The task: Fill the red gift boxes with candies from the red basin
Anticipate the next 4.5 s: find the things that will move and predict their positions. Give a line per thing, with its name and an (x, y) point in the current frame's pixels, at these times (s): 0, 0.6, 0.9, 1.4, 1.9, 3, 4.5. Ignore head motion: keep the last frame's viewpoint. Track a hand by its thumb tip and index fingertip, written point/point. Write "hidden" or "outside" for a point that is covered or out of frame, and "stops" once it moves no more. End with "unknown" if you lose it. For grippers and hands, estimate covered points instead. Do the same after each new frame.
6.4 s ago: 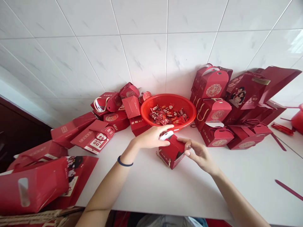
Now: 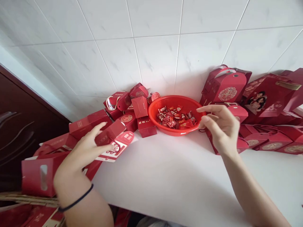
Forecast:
right hand: (202, 117)/(202, 112) (173, 150)/(166, 143) (174, 154)/(168, 146) (183, 140)/(176, 131) (184, 130)/(180, 122) (183, 105)/(186, 106) (186, 106)/(186, 106)

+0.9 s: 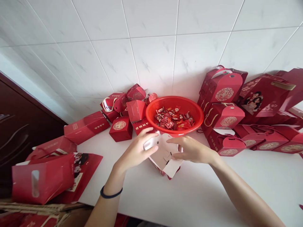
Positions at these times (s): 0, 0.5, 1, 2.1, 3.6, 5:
white and red candy packets: hidden hidden hidden (184, 107) (188, 111) (191, 108)
left hand: (158, 146)/(160, 136) (152, 149)/(156, 133) (167, 132)/(171, 128) (169, 112)/(172, 113) (175, 110)/(173, 117) (173, 118)/(173, 121)
right hand: (171, 157)/(165, 148) (180, 142)/(173, 133) (182, 131)/(177, 123) (180, 106)/(183, 107) (183, 107)/(183, 107) (188, 104)/(189, 102)

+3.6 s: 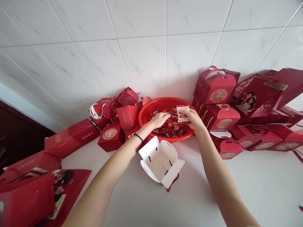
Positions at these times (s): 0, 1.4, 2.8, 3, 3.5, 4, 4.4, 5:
white and red candy packets: (183, 115) (186, 112) (185, 112) (185, 110) (193, 115) (164, 150) (157, 149) (157, 167)
handful of red wrapped candies: hidden (168, 117) (166, 125) (165, 120) (151, 146) (147, 181) stops
left hand: (170, 114)/(168, 121) (168, 122)/(168, 125) (161, 132)/(164, 130) (166, 127)/(165, 125) (160, 148)/(169, 138) (147, 155)/(157, 145) (140, 165)/(145, 160) (140, 168)/(151, 152)
right hand: (178, 111)/(177, 110) (182, 107)/(183, 106) (181, 108)/(181, 107) (180, 106)/(181, 105) (187, 109)/(185, 109) (158, 149)/(156, 148) (152, 151)/(152, 153) (173, 173)/(166, 157)

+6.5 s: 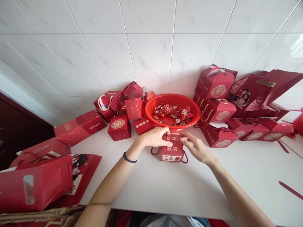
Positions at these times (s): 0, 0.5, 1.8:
red gift box with white printed panel: (171, 149) (182, 151) (247, 115)
left hand: (171, 145)/(168, 137) (183, 146)/(175, 144) (195, 171)/(199, 170)
right hand: (181, 138)/(177, 137) (177, 160)/(187, 138) (241, 112)/(255, 101)

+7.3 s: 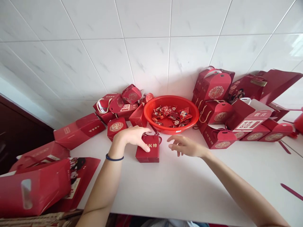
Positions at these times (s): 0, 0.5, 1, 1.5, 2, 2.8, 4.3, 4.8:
red gift box with gold lettering and cord handles: (148, 148) (158, 157) (175, 148) (173, 153) (168, 152) (164, 150) stops
small bunch of red wrapped candies: hidden hidden hidden hidden hidden hidden (165, 120) (167, 107)
left hand: (149, 151)/(151, 132) (159, 159)/(167, 138) (174, 160)/(168, 164) (165, 164)/(180, 138) (157, 156)/(174, 144) (156, 134)/(155, 133) (164, 126)/(168, 123) (171, 110)/(173, 107)
right hand: (167, 145)/(167, 144) (170, 135)/(170, 146) (188, 145)/(187, 148) (184, 156)/(178, 137) (180, 156)/(178, 139) (180, 129)/(178, 128) (174, 110)/(174, 112) (170, 112)/(170, 109)

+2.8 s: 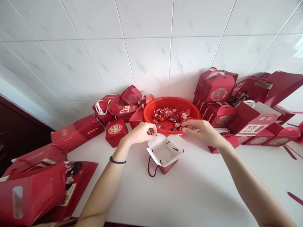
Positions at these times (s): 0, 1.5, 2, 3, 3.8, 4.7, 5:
handful of red and white wrapped candies: hidden hidden (176, 111) (184, 104) (187, 102) (186, 101) (189, 97)
small bunch of red wrapped candies: hidden (166, 122) (169, 109) (171, 115) (182, 119) (182, 114) (173, 113)
left hand: (156, 137)/(155, 136) (165, 128)/(169, 125) (173, 112)/(174, 109) (173, 118)/(169, 121) (179, 128)/(181, 127) (180, 124)/(181, 124) (177, 118)/(178, 115)
right hand: (182, 133)/(180, 132) (175, 112)/(175, 114) (171, 114)/(171, 111) (183, 105)/(184, 104) (186, 102)/(188, 102) (185, 100)/(185, 101) (189, 97)/(187, 96)

